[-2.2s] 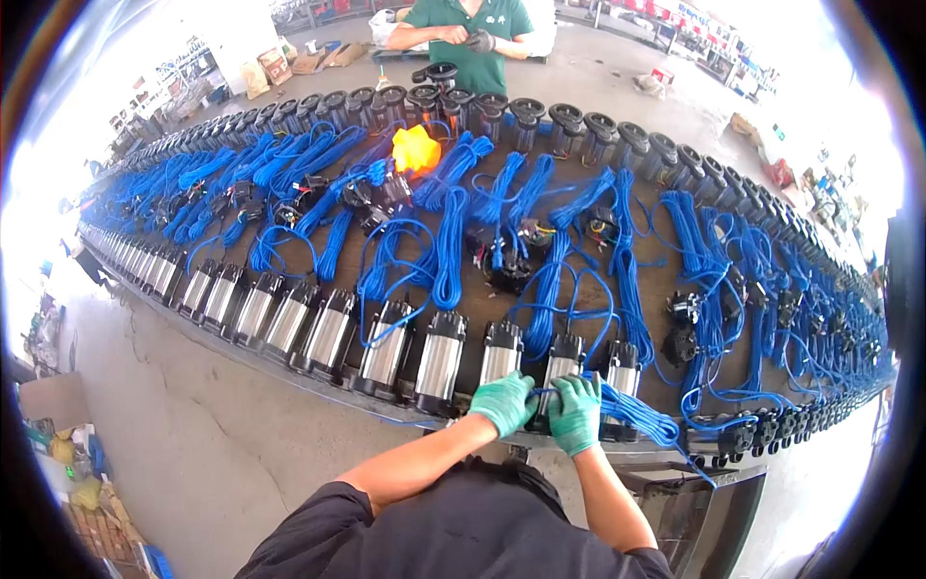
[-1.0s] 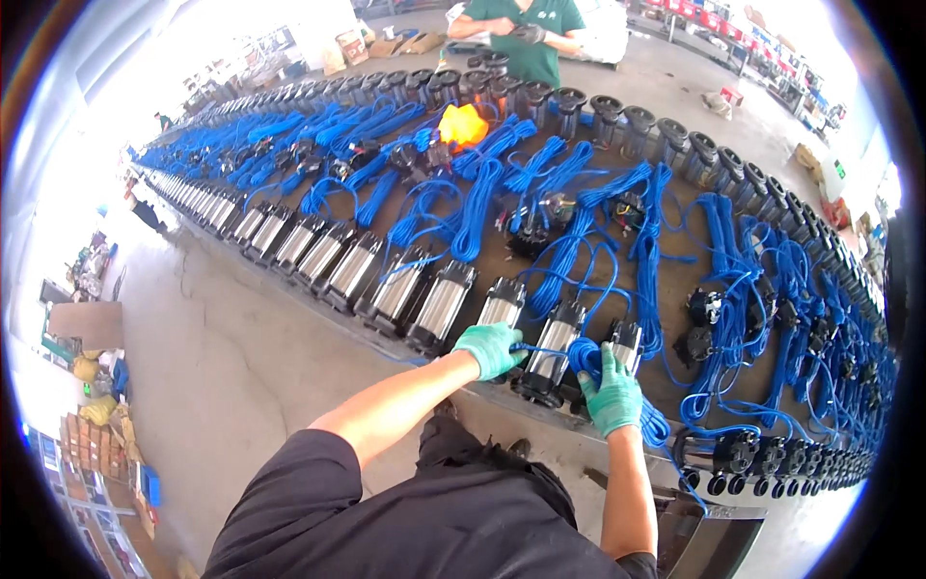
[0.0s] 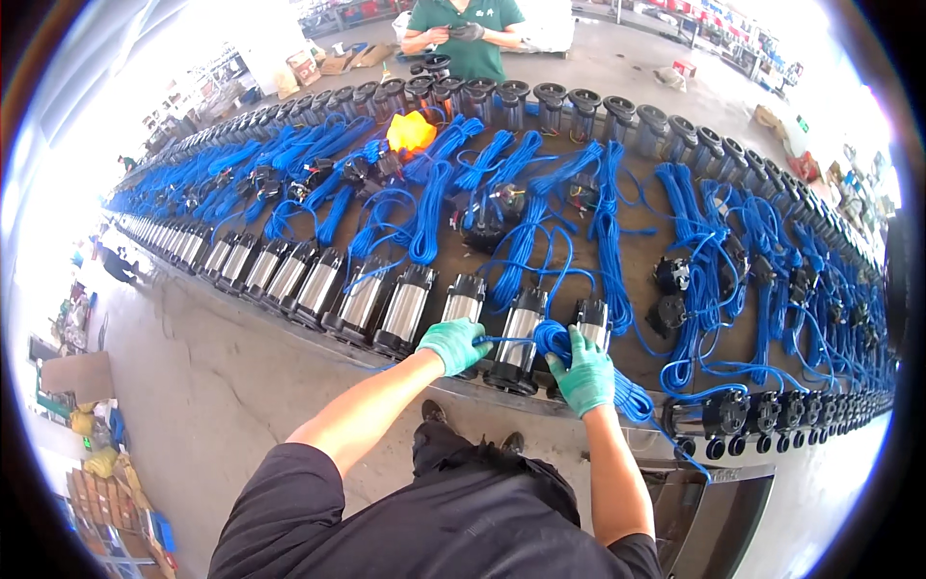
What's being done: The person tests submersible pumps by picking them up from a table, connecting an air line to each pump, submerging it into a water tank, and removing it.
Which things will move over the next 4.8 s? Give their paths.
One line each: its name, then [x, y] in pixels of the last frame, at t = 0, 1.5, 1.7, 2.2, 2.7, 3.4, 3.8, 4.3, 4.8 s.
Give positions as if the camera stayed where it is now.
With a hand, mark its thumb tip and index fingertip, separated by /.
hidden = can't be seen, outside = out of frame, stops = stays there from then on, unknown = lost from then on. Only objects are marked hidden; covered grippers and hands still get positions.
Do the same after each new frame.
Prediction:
steel and black submersible pump: hidden hidden hidden [684, 557] [659, 548] stops
coiled blue power cable: [596, 371] [595, 372] [606, 381] [581, 359] [548, 328] [549, 325] [562, 341] [568, 344] [570, 350]
left hand: [491, 343]/[476, 337] [485, 345]/[470, 339] [491, 349]/[480, 341] [472, 330]/[465, 321] [447, 304]/[442, 294] [447, 301]/[440, 295] [459, 321]/[447, 311] [463, 322]/[450, 313] [468, 326]/[455, 318]
right hand: [553, 358]/[577, 327] [549, 357]/[573, 327] [567, 353]/[586, 334] [659, 565]/[667, 561] [653, 576]/[658, 576] [657, 575]/[658, 573] [652, 574]/[657, 574] stops

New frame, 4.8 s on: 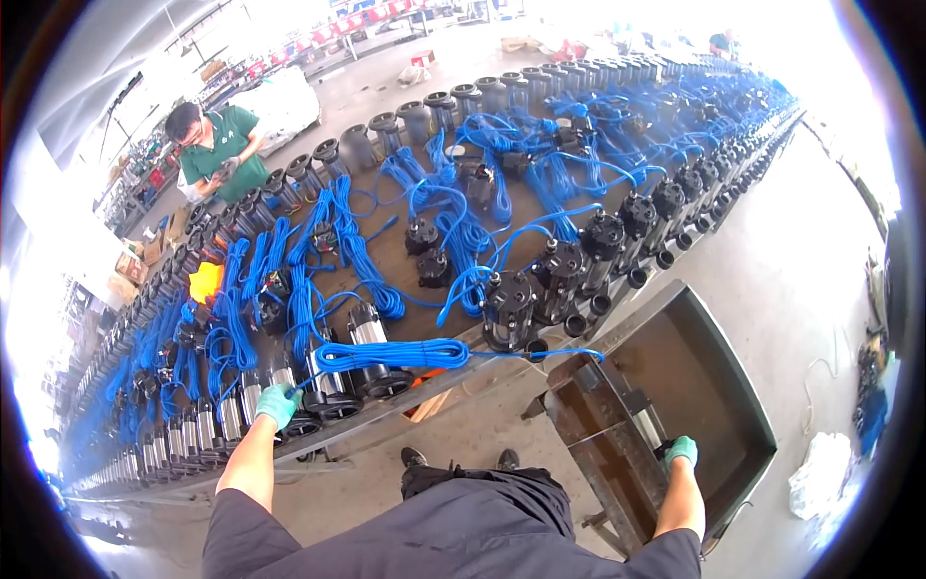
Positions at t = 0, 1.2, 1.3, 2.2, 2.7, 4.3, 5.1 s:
steel and black submersible pump: [648, 428] [663, 416] [664, 415] hidden hidden hidden hidden
coiled blue power cable: [392, 355] [398, 351] [396, 353] [399, 350] [407, 345] [401, 335] [401, 335]
test lead with red clip: hidden hidden hidden hidden [308, 437] hidden [291, 461]
left hand: [300, 391]/[292, 392] [306, 390]/[295, 393] [301, 390]/[291, 389] [312, 377]/[301, 376] [326, 383]/[325, 382] [308, 440]/[284, 414] [276, 465]/[285, 464]
right hand: [668, 450]/[675, 446] [678, 444]/[686, 441] [679, 445]/[686, 441] [314, 374]/[309, 390] [333, 355]/[320, 371] [394, 237]/[399, 258] [294, 452]/[294, 438]

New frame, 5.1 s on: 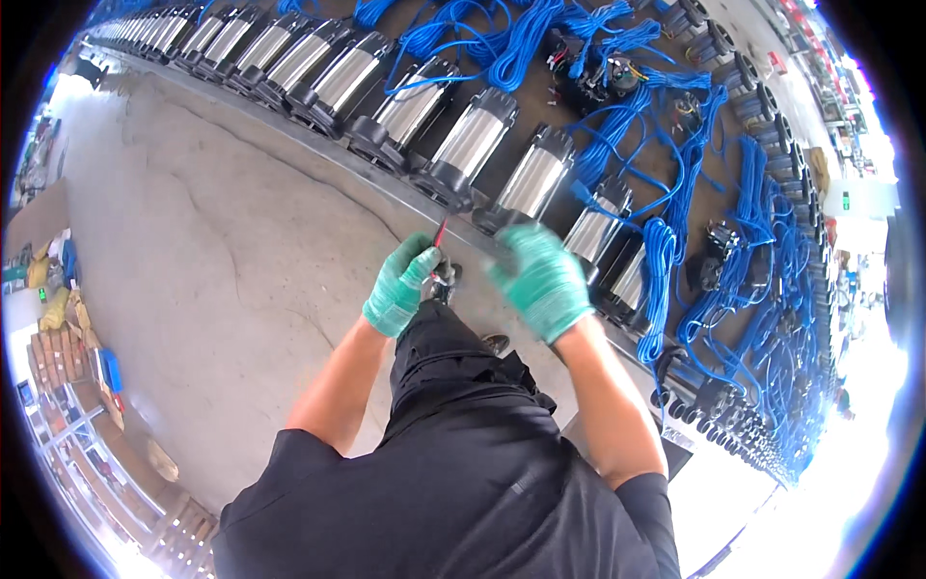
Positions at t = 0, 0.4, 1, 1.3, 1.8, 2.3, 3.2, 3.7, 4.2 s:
steel and black submersible pump: hidden hidden hidden hidden [625, 503] [597, 504] [590, 492] stops
test lead with red clip: [438, 237] [452, 236] [455, 232] [427, 231] [462, 245] hidden hidden hidden hidden
left hand: [439, 249]/[446, 253] [446, 248]/[447, 251] [452, 236]/[448, 229] [442, 232]/[435, 225] [502, 283]/[488, 269] [598, 491]/[604, 484] [599, 475]/[602, 477] stops
right hand: [488, 270]/[500, 248] [537, 233]/[556, 215] [513, 238]/[529, 222] [504, 246]/[527, 207] [571, 476]/[583, 472] [549, 551]/[552, 552] [551, 538]/[553, 542] stops

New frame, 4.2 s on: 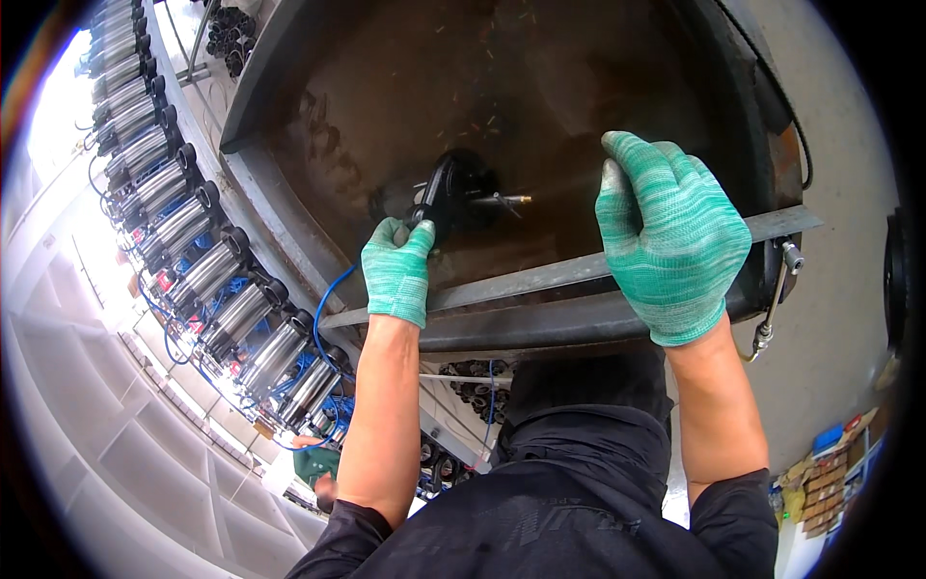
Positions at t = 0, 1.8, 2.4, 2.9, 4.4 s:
steel and black submersible pump: [441, 194] hidden [452, 191] [357, 257] [410, 351]
metal tube fitting with brass tip: [503, 200] hidden [511, 197] [472, 215] [361, 338]
right hand: [629, 166]/[621, 141] [629, 163]/[623, 139] [624, 165]/[627, 143] [613, 156]/[615, 130] [546, 329]/[537, 315]

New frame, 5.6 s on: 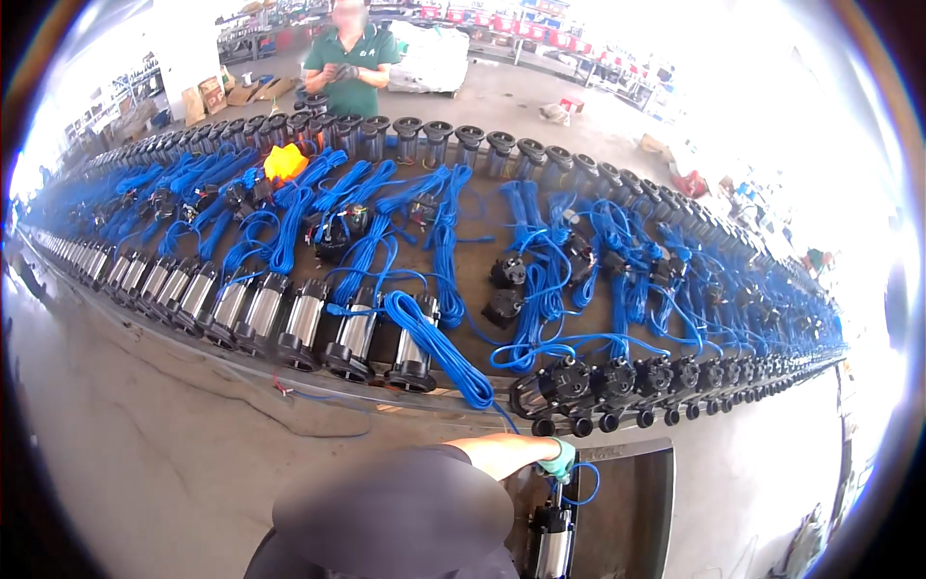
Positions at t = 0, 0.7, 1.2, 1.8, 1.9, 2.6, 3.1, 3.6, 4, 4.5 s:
metal tube fitting with brass tip: [557, 492] [561, 505] [558, 495] [559, 499] [558, 497] [558, 499] [557, 497] [557, 487] [559, 458] [559, 470]
left hand: [565, 481]/[555, 477] [571, 495]/[569, 488] [575, 480]/[561, 476] [575, 485]/[557, 481] [574, 481]/[556, 480] [567, 492]/[569, 477] [578, 486]/[569, 483] [552, 468]/[552, 469] [569, 438]/[552, 438] [571, 452]/[559, 448]
right hand: outside outside/[539, 576] [545, 572]/[542, 569] [541, 577]/[539, 575] [542, 575]/[539, 574] outside outside outside outside outside

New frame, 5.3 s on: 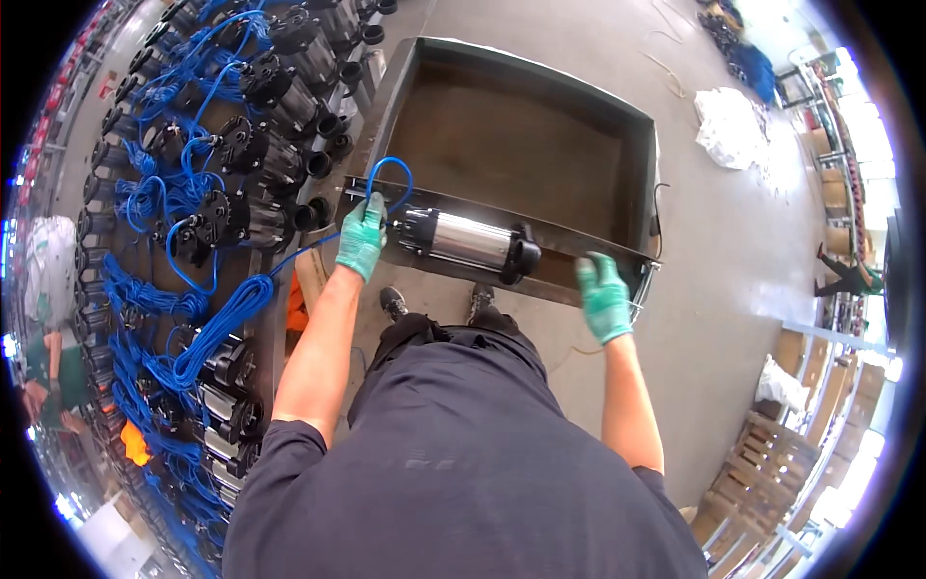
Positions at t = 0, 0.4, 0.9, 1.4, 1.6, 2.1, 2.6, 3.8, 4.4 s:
steel and black submersible pump: [467, 242] [542, 238] [556, 230] [556, 224] [535, 236] [437, 229] [553, 224] [315, 275] [123, 389]
coiled blue power cable: [217, 327] [217, 327] [217, 327] [217, 327] [217, 327] [217, 327] [217, 327] [154, 427] [216, 575]
left hand: [379, 193]/[384, 211] [500, 188]/[522, 208] [522, 174]/[543, 188] [500, 209]/[513, 201] [472, 189]/[493, 194] [351, 204]/[352, 216] [482, 181]/[496, 187] [179, 416]/[173, 400] outside
right hand: [581, 263]/[595, 252] [560, 274]/[562, 266] [562, 238]/[566, 241] [574, 250]/[576, 247] [570, 249]/[572, 245] [499, 224]/[502, 208] [579, 239]/[575, 223] [342, 274]/[344, 248] [98, 366]/[102, 341]

